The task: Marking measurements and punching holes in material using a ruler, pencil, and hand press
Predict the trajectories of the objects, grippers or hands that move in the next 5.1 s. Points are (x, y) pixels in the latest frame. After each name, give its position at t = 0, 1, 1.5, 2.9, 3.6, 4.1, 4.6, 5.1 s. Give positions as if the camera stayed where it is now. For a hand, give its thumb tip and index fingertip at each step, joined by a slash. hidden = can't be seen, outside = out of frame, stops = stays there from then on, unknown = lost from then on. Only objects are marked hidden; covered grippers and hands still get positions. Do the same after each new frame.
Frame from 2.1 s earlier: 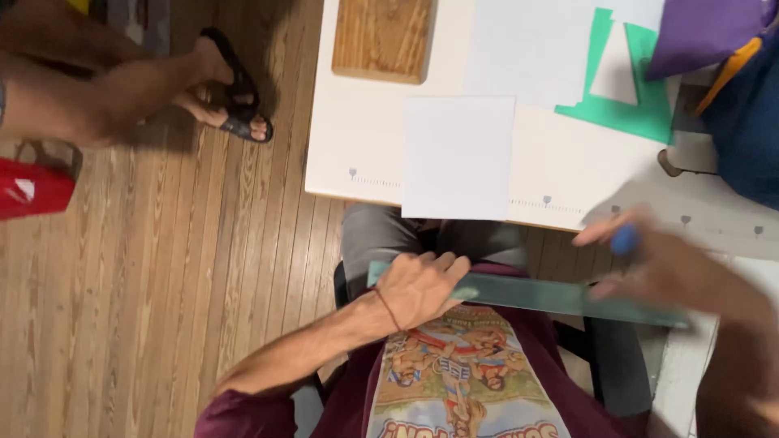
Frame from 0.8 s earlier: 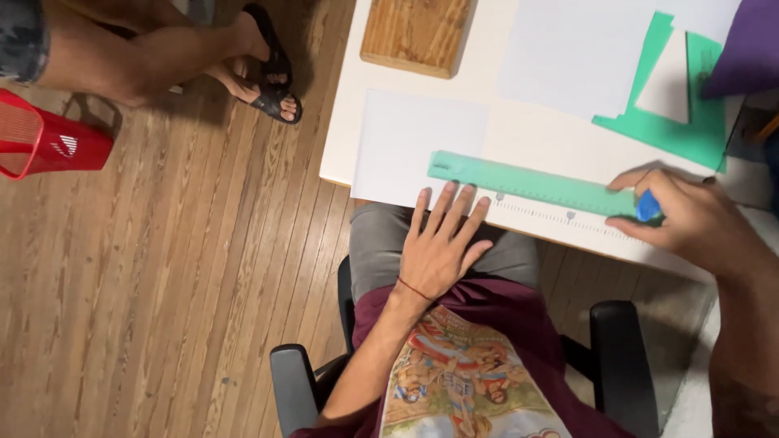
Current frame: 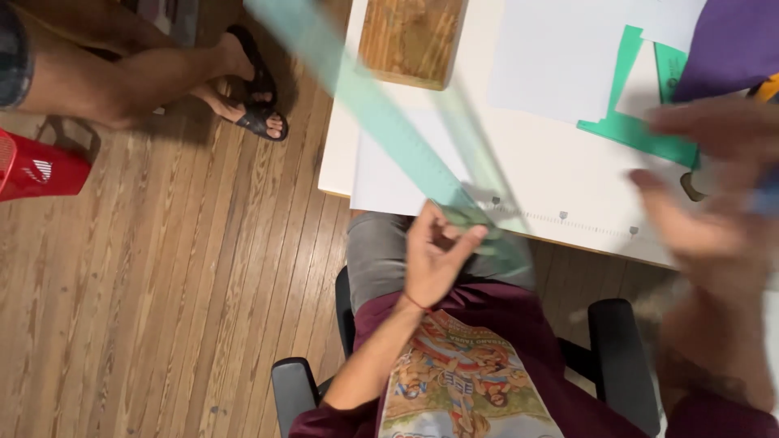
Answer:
green plastic ruler: (383, 128) (524, 213) (580, 190) (591, 191) (576, 194) stops
blue marking chalk: (767, 195) (573, 251) (565, 195) (578, 209) (575, 208) (576, 210) (576, 196) (465, 152)
left hand: (482, 230)/(464, 231) (385, 250)/(424, 264) (498, 238)/(484, 195) (490, 226)/(483, 192) (484, 223)/(479, 192) (482, 218)/(479, 191) stops
right hand: (629, 153)/(665, 120) (538, 242)/(566, 223) (547, 198)/(571, 183) (550, 199)/(582, 203) (545, 203)/(577, 202) (547, 206)/(577, 206) (558, 208)/(575, 189) (460, 157)/(458, 140)

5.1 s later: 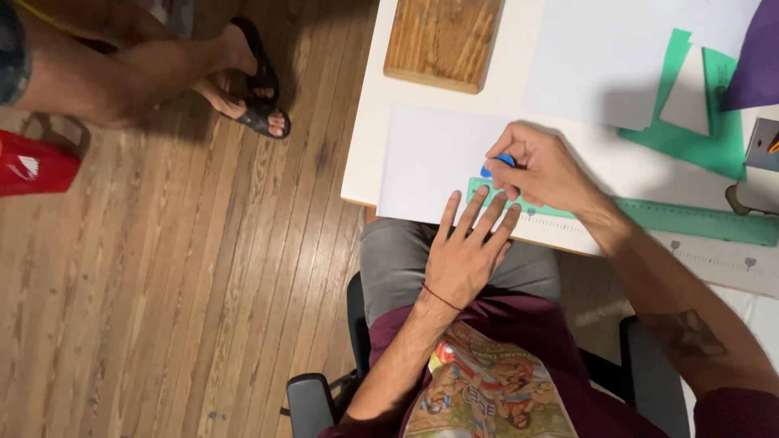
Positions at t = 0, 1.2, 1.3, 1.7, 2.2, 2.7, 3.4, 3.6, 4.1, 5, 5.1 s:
green plastic ruler: (624, 213) (605, 211) (605, 210) (603, 212) (626, 264) (600, 217) (591, 222) (592, 218) stops
small white square sheet: (447, 167) (442, 163) (442, 163) (442, 166) (441, 183) (513, 154) (508, 150) stops
blue marking chalk: (498, 165) (498, 167) (498, 165) (611, 175) (613, 314) (584, 245) (629, 251) (631, 248) (635, 246) stops
left hand: (512, 234)/(519, 207) (501, 233)/(513, 207) (501, 232)/(512, 207) (512, 242)/(487, 198) (440, 196)/(442, 171) (504, 171)/(513, 139) (491, 263)/(493, 217) (494, 260)/(493, 214) stops
right hand: (493, 171)/(491, 153) (495, 165)/(495, 158) (493, 164)/(494, 156) (625, 158)/(604, 186) (603, 278)/(609, 283) (548, 232)/(581, 236) (581, 238)/(614, 241) (584, 233)/(624, 239) (590, 230)/(630, 233) (594, 229)/(633, 232) (596, 230)/(637, 236)

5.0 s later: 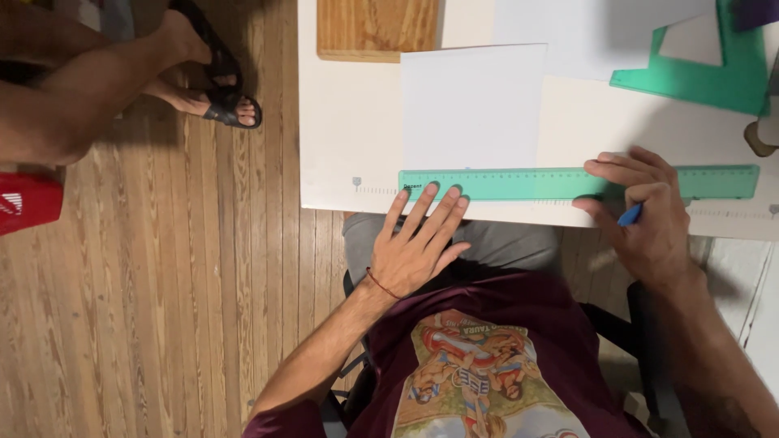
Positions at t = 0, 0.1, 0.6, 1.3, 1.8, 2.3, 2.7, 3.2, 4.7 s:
blue marking chalk: (631, 215) (631, 215) (630, 215) (505, 157) (498, 163) (499, 165) (500, 163) (443, 163) (440, 167)
left hand: (474, 240)/(465, 200) (474, 240)/(465, 201) (472, 239)/(465, 200) (466, 244)/(478, 196) (466, 242)/(478, 195) (465, 242)/(477, 195) (465, 229)/(476, 194) (461, 238)/(474, 199) (457, 235)/(473, 199)
right hand: (577, 201)/(621, 201) (579, 202)/(625, 206) (576, 202)/(623, 206) (502, 165)/(500, 161) (499, 164)/(495, 159) (505, 160)/(495, 162) (505, 160)/(497, 162) (441, 161)/(434, 156) (439, 164)/(436, 159)

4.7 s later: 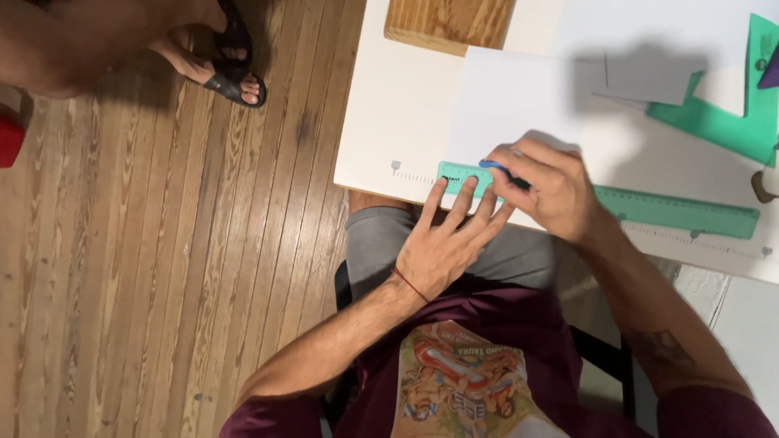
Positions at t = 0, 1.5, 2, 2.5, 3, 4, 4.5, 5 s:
green plastic ruler: (599, 201) (699, 186) stops
small white square sheet: (519, 124) (517, 137) (500, 151) (523, 151) (499, 151) (496, 172) stops
blue marking chalk: (493, 165) (703, 68) stops
yellow-handled seam ripper: hidden hidden outside outside (594, 12) (510, 215) (511, 215) (512, 209)
left hand: (479, 240)/(510, 204) (606, 127)/(624, 70) (574, 125)/(571, 86) (525, 87)/(507, 71) (460, 224)/(453, 239) (475, 222)/(461, 222) (473, 223)/(460, 222) (484, 220)/(464, 217)
right hand: (488, 163)/(486, 158) outside (722, 23)/outside outside (596, 49)/(593, 40) (497, 210)/(503, 211) stops

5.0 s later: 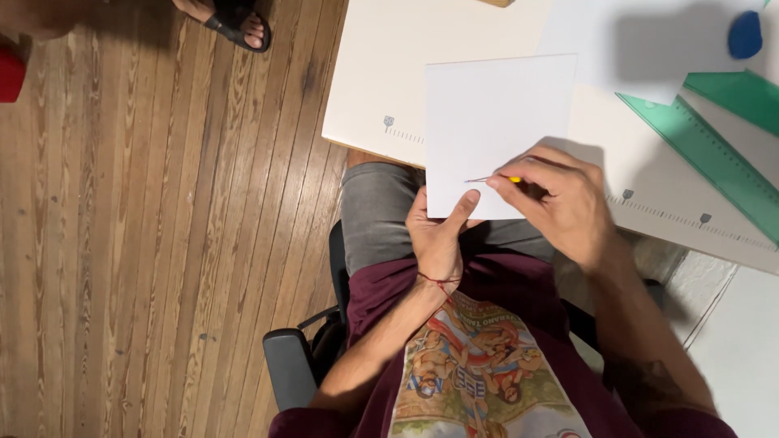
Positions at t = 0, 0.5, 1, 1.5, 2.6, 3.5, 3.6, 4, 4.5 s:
yellow-handled seam ripper: (502, 180) (502, 185) (496, 185) (498, 191) (490, 211) (490, 210) (490, 210) (509, 190) (491, 162)
right hand: (495, 178)/(495, 181) (495, 186)/(489, 186) (487, 183)/(483, 183) (488, 190)/(487, 189) (478, 192)/(487, 204) (475, 193)/(484, 201) (475, 193)/(483, 200) (506, 187)/(496, 178) (497, 165)/(488, 166)

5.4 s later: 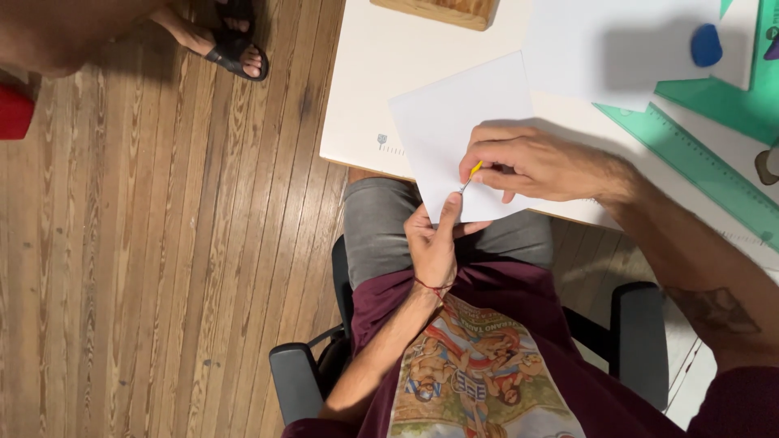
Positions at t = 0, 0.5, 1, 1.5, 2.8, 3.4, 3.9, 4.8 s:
yellow-handled seam ripper: (475, 170) (477, 171) (482, 163) (485, 152) (518, 192) (522, 198) (515, 200) (503, 198)
left hand: (455, 191)/(463, 195) (456, 192)/(464, 195) (454, 196)/(458, 195) (457, 195)/(462, 182) (482, 193)/(468, 190) (481, 197)/(468, 192) (477, 203)/(464, 195) (491, 202)/(466, 185)
right hand: (477, 177)/(472, 179) (477, 175)/(474, 180) (481, 170)/(480, 171) (485, 162)/(478, 163) (503, 189)/(504, 186) (507, 191)/(509, 190) (506, 189)/(501, 191) (498, 196)/(492, 195)

